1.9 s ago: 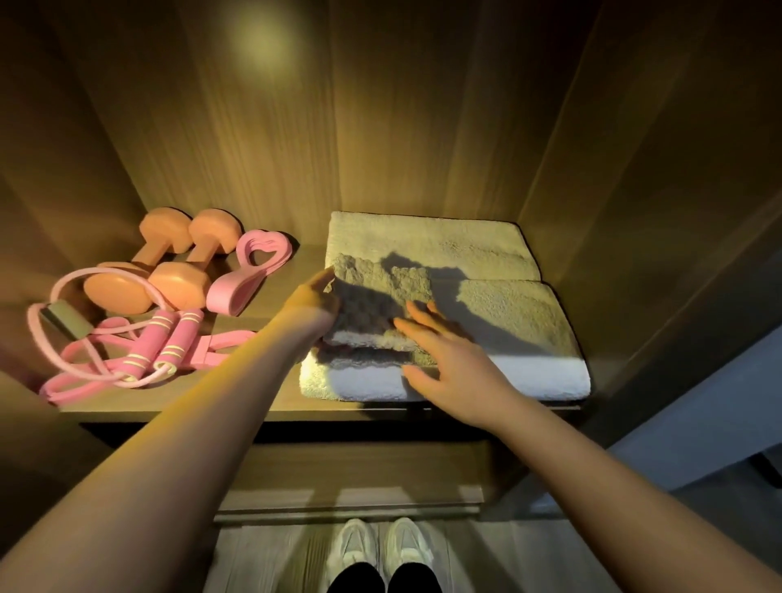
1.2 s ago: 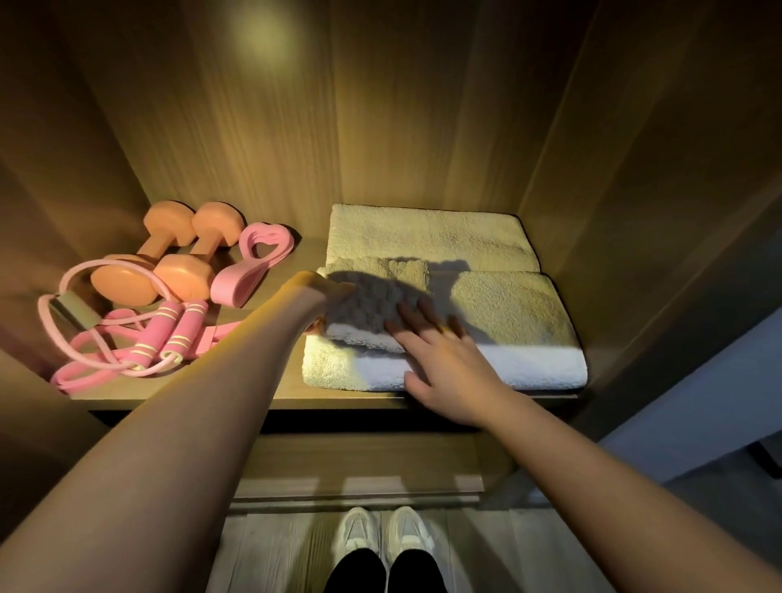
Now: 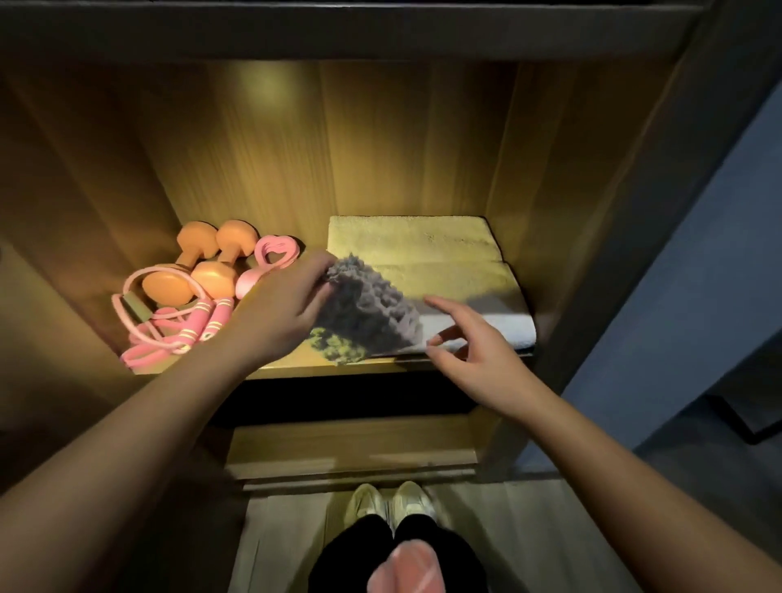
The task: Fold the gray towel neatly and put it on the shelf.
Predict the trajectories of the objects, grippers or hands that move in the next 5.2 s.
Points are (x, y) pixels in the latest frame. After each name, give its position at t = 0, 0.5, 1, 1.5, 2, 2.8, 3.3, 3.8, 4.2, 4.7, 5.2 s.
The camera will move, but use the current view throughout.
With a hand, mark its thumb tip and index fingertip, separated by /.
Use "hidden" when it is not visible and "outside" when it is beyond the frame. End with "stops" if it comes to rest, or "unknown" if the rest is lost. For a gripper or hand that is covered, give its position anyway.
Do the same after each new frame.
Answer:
small gray textured towel: (362, 312) (320, 555) outside outside outside outside outside outside (268, 576) (288, 479) (311, 402)
left hand: (335, 282)/(340, 273) (290, 488)/(296, 440) (313, 567)/(312, 520) (290, 482)/(302, 441) (192, 479)/(204, 453) (232, 518)/(247, 484) (263, 508)/(278, 510) (256, 481)/(273, 471) (293, 442)/(301, 416) (250, 387)/(258, 364) (248, 341)/(272, 344)
right hand: (427, 343)/(420, 294) (431, 559)/(389, 526) outside outside outside (401, 580)/outside outside outside outside (389, 557)/(339, 538) (378, 505)/(403, 434)

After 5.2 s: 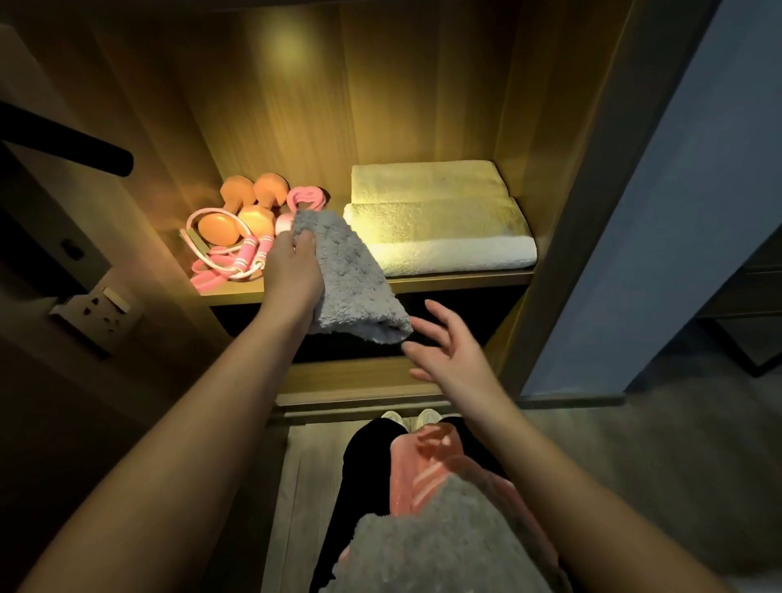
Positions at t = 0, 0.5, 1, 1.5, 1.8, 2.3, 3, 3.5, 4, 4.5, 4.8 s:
small gray textured towel: (349, 279) (377, 281) (365, 303) (398, 318) (399, 284) (398, 231) (382, 166) (384, 174) stops
left hand: (301, 227)/(318, 234) (325, 234)/(344, 237) (306, 253)/(324, 249) (342, 277)/(349, 291) (348, 254)/(356, 269) (355, 206)/(357, 224) (353, 151)/(351, 158) (357, 164)/(350, 169) (385, 180)/(378, 162) (371, 184)/(352, 161) (399, 246)/(389, 224)
right hand: (403, 343)/(421, 302) (414, 321)/(417, 307) (403, 355)/(399, 316) (451, 296)/(442, 322) (447, 258)/(443, 284) (437, 193)/(432, 214) (407, 155)/(414, 160) (410, 166)/(422, 164) (393, 182)/(398, 163) (417, 184)/(429, 164) (428, 248)/(433, 216)

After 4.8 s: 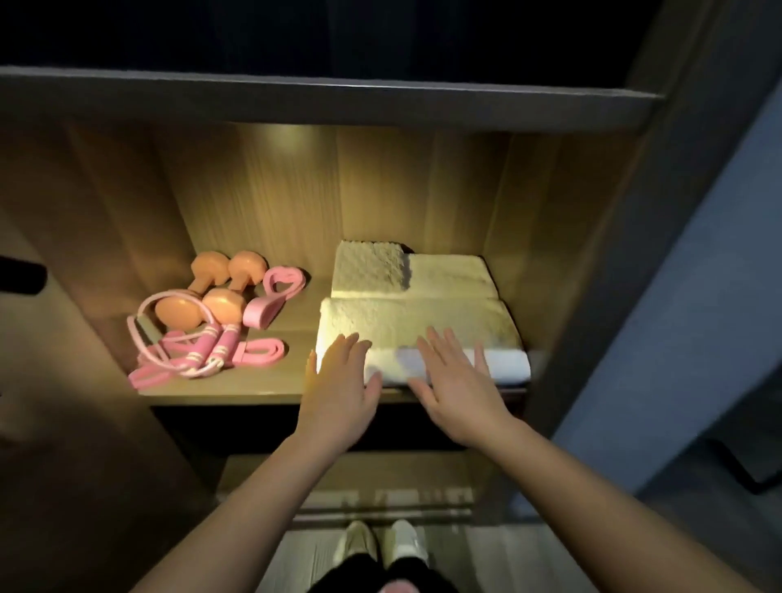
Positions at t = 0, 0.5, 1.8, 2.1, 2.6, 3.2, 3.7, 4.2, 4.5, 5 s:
small gray textured towel: outside outside outside outside outside (414, 379) (406, 363) stops
left hand: (377, 368)/(368, 338) outside outside outside outside (328, 333)/(327, 344) (332, 315)/(328, 313) (397, 336)/(390, 310) (373, 336)/(353, 310) (323, 418)/(310, 403)
right hand: (410, 374)/(418, 332) outside outside outside outside/(516, 586) (488, 346)/(484, 324) (477, 313)/(461, 306) (416, 334)/(415, 311) (441, 337)/(449, 313) (490, 415)/(500, 394)

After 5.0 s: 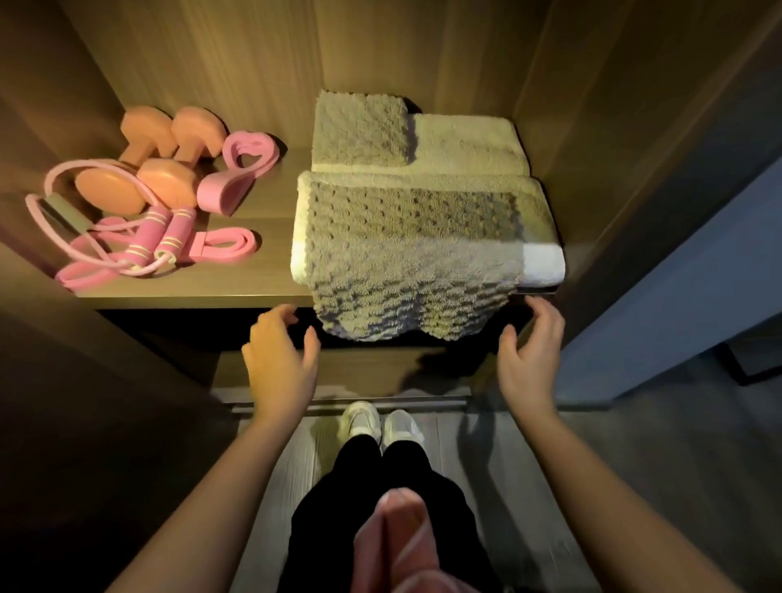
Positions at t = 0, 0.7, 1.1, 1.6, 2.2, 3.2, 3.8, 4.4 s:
small gray textured towel: (413, 257) (413, 263) (414, 285) (418, 248) (416, 240) (420, 234) (440, 365) (426, 538)
left hand: (310, 328)/(292, 310) (324, 340)/(322, 350) (304, 366)/(307, 343) (303, 276)/(307, 299) (320, 188)/(313, 196) (312, 206)/(308, 200) (200, 366)/(166, 303) (126, 521)/(162, 526)
right hand: (512, 325)/(526, 299) (480, 344)/(488, 353) (518, 364)/(516, 336) (532, 281)/(538, 306) (498, 195)/(502, 215) (526, 207)/(541, 202) (710, 341)/(744, 323) (693, 508)/(686, 539)

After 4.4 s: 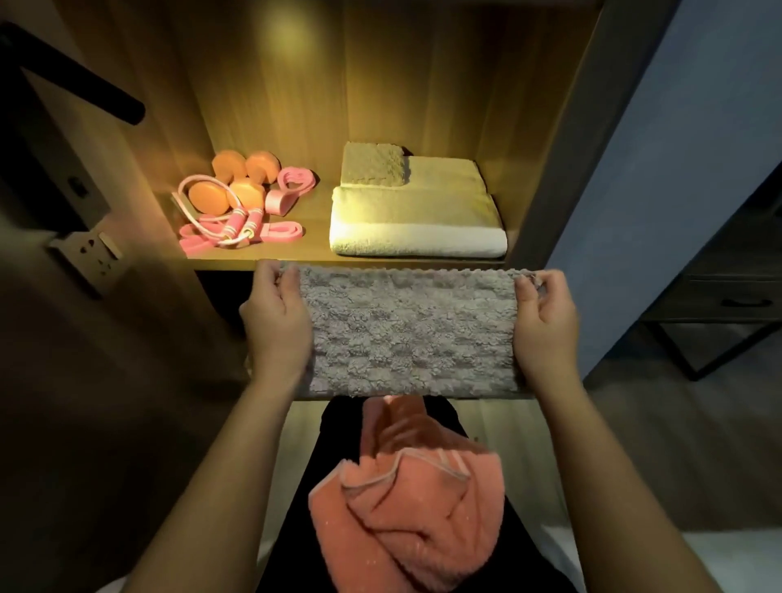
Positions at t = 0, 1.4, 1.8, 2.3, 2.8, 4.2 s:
small gray textured towel: (411, 331) (412, 222) (407, 214) (409, 213) (405, 210) (412, 215)
left hand: (291, 263)/(297, 279) (336, 196)/(340, 201) (345, 183)/(337, 195) (401, 203)/(395, 183) (391, 205)/(383, 184) (382, 209)/(363, 189)
right hand: (520, 275)/(521, 293) (477, 192)/(472, 206) (465, 190)/(471, 197) (420, 201)/(418, 189) (422, 190)/(419, 167) (448, 205)/(459, 194)

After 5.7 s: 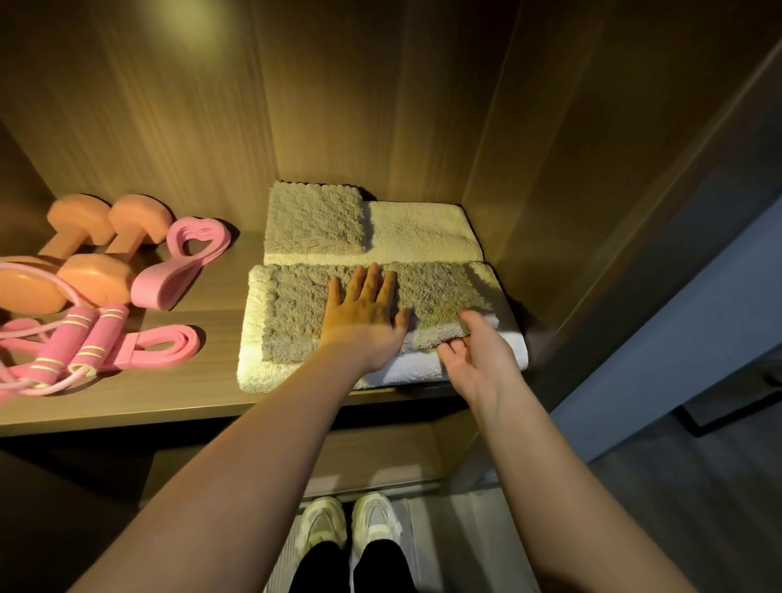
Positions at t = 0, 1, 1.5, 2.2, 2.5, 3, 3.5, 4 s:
small gray textured towel: (379, 308) (316, 301) (314, 310) (287, 325) outside hidden outside outside
left hand: (406, 305)/(389, 265) (275, 286)/(289, 289) (298, 282)/(279, 302) (267, 278)/(265, 287) (135, 583)/(181, 484) unknown
right hand: (454, 312)/(457, 321) (334, 334)/(331, 295) (337, 357)/(336, 319) (382, 355)/(391, 280) outside/(371, 553) outside outside outside

